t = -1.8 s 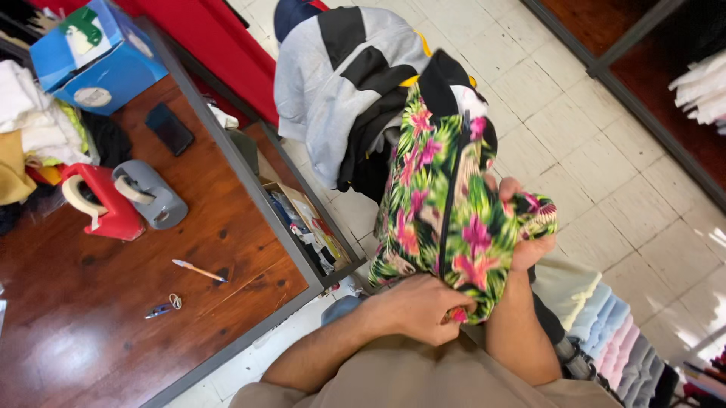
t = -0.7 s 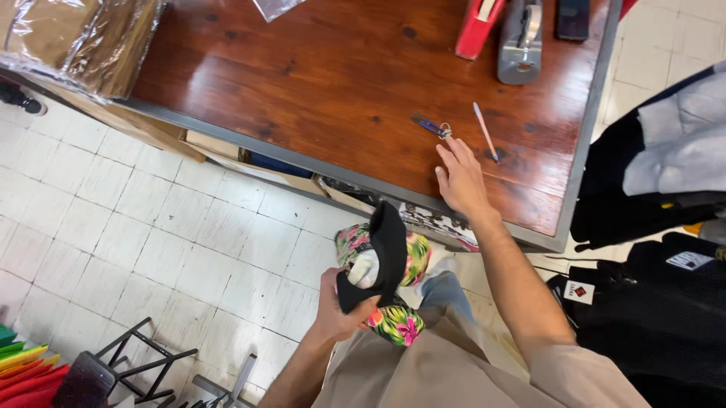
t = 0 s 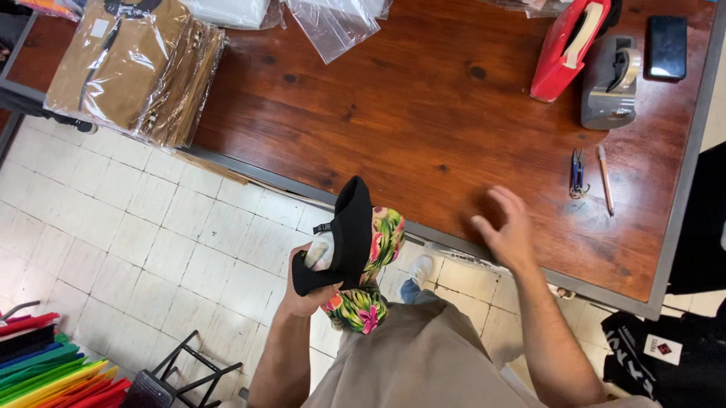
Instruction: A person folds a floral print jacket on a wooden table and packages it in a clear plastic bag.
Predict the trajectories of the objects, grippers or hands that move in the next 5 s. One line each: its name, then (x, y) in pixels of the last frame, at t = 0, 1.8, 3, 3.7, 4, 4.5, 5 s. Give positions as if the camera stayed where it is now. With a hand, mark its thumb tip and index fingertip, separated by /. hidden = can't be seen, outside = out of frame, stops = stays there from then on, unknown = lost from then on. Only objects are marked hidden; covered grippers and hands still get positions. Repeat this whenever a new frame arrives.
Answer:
floral print jacket: (354, 258) (320, 125) (335, 125) (329, 125) (353, 108) (361, 114) (361, 102)
left hand: (348, 269)/(339, 281) (248, 133)/(240, 121) (310, 100)/(297, 70) (300, 100)/(286, 72) (296, 92)/(281, 65) (295, 89)/(278, 62) (292, 83)/(270, 57)

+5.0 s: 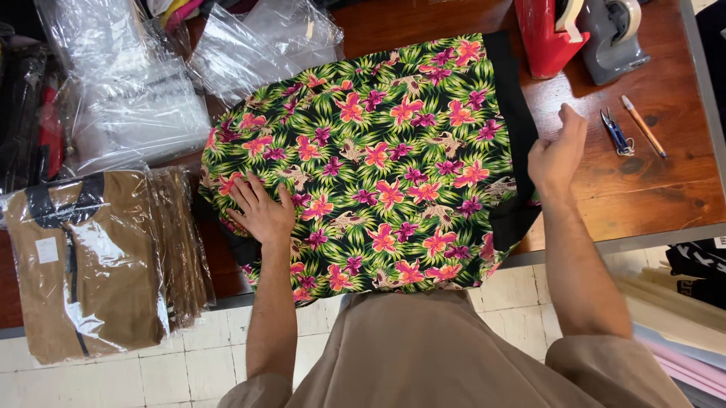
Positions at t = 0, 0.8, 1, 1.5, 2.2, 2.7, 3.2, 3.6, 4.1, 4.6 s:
floral print jacket: (369, 170) (384, 168) (382, 170) (390, 165) (386, 194) (383, 209) (380, 207) (384, 192) (385, 194) (381, 165)
left hand: (281, 184)/(245, 171) (298, 196)/(269, 173) (293, 196)/(265, 169) (248, 256)/(231, 220) (299, 293)/(283, 304) (274, 314)/(277, 311) (270, 321)/(275, 310) (325, 317)/(325, 315) (269, 310)/(272, 301) (262, 241)/(239, 244)
right hand: (539, 147)/(557, 104) (461, 196)/(489, 161) (463, 186)/(490, 152) (467, 186)/(492, 152) (444, 229)/(469, 192) (440, 235)/(468, 197) (456, 235)/(477, 199) (524, 285)/(516, 243) (552, 242)/(549, 227) (528, 168)/(532, 164)

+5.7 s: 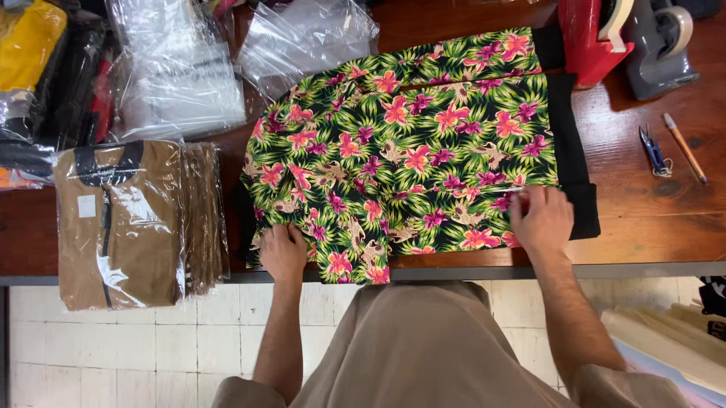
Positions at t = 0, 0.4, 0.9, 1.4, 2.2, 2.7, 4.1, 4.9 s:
floral print jacket: (411, 168) (409, 157) (401, 164) (401, 162) (406, 169) (411, 166) (422, 192) (416, 218)
left hand: (293, 229)/(289, 240) (343, 250)/(328, 264) (344, 203)/(352, 199) (373, 214)/(378, 202) (287, 244)/(284, 242) (290, 247)/(271, 256) (303, 161)/(289, 146) (289, 233)/(287, 225)
right hand: (516, 201)/(531, 193) (451, 226)/(458, 220) (428, 231)/(421, 230) (487, 158)/(477, 152) (612, 175)/(614, 164) (622, 187)/(626, 183) (514, 157)/(525, 138) (549, 224)/(535, 207)

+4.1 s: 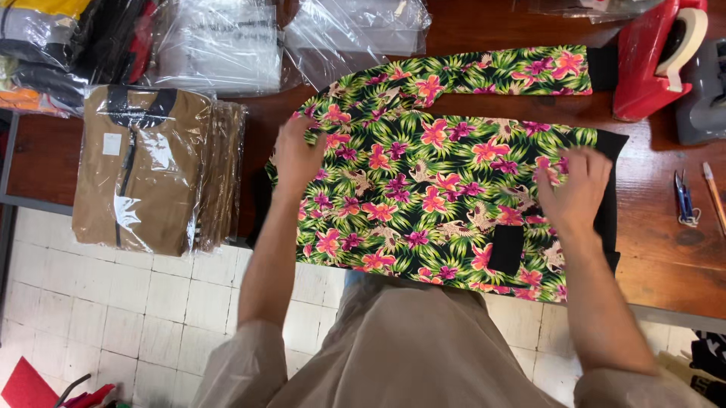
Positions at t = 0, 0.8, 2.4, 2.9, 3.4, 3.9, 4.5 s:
floral print jacket: (442, 193) (431, 217) (430, 221) (439, 231) (419, 222) (424, 220) (428, 215)
left hand: (330, 139)/(319, 122) (303, 208)/(302, 200) (315, 163)/(316, 173) (325, 179)/(311, 170) (396, 219)/(379, 180) (401, 218)/(383, 179) (408, 211)/(390, 174)
right hand: (543, 175)/(559, 158) (563, 249)/(552, 229) outside/(709, 206) (659, 244)/(671, 239) (548, 243)/(556, 244) (494, 218)/(524, 203) (512, 211)/(557, 196)

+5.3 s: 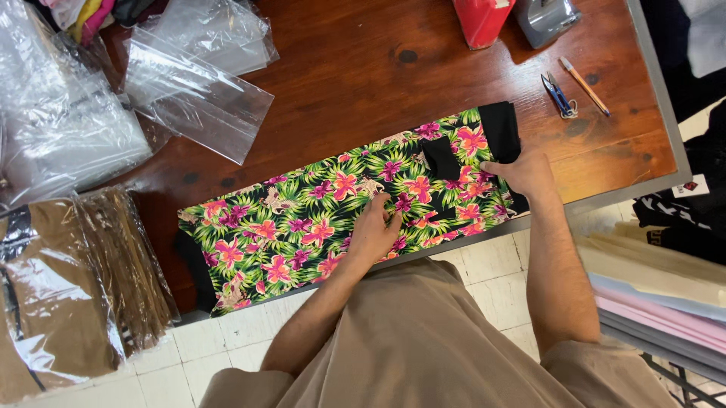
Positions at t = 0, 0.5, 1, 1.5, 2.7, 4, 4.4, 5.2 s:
floral print jacket: (352, 206) (424, 177) (371, 192) (316, 207) (340, 223) (364, 167) (359, 157) (355, 161)
clear plastic bag: (200, 96) (200, 96) (200, 96) (200, 96) (200, 96) (200, 96) (200, 96) (209, 142)
left hand: (401, 219)/(391, 200) (381, 225)/(382, 210) (265, 243)/(265, 242) (261, 248)/(260, 242) (255, 232)/(244, 192) (283, 123)/(284, 123) (359, 213)/(336, 184) (247, 197)/(241, 200)
right hand: (478, 171)/(503, 151) (561, 130)/(582, 110) (471, 156)/(482, 129) (262, 269)/(266, 221) (388, 222)/(389, 200) (379, 83)/(399, 75) (369, 198)/(386, 158) (339, 215)/(346, 185)

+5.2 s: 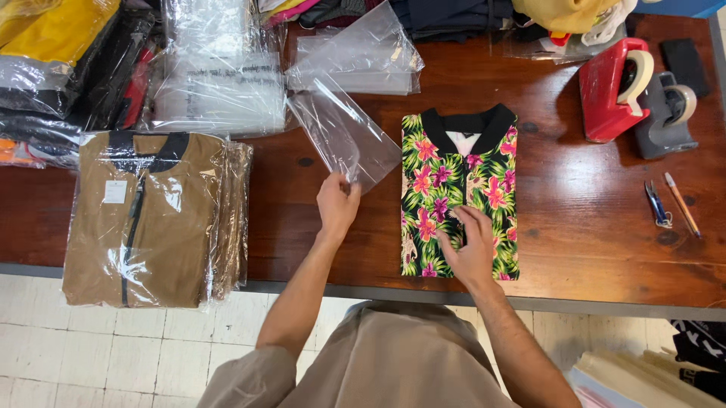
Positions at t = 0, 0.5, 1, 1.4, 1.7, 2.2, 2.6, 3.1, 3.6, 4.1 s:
floral print jacket: (459, 195) (459, 195) (459, 195) (459, 195) (459, 195) (459, 195) (461, 190) (448, 191) (447, 203) (451, 206)
clear plastic bag: (344, 134) (328, 189) (456, 210) (462, 205) (461, 207) (469, 216) (583, 214) (624, 244) stops
left hand: (355, 191)/(350, 192) (296, 245)/(279, 253) (429, 314)/(429, 306) (399, 250)/(380, 231) (403, 266)/(401, 255) (404, 252)/(393, 237) (425, 257)/(394, 236) (402, 255)/(426, 217) (441, 229)/(448, 199) (502, 234)/(478, 207)
right hand: (436, 236)/(454, 210) (376, 236)/(370, 234) (524, 186)/(525, 170) (516, 181)/(520, 173) (516, 176)/(517, 169) (526, 192)/(526, 182) (643, 225)/(694, 217) (529, 240)/(569, 222) (518, 225)/(530, 218) (499, 240)/(513, 222)

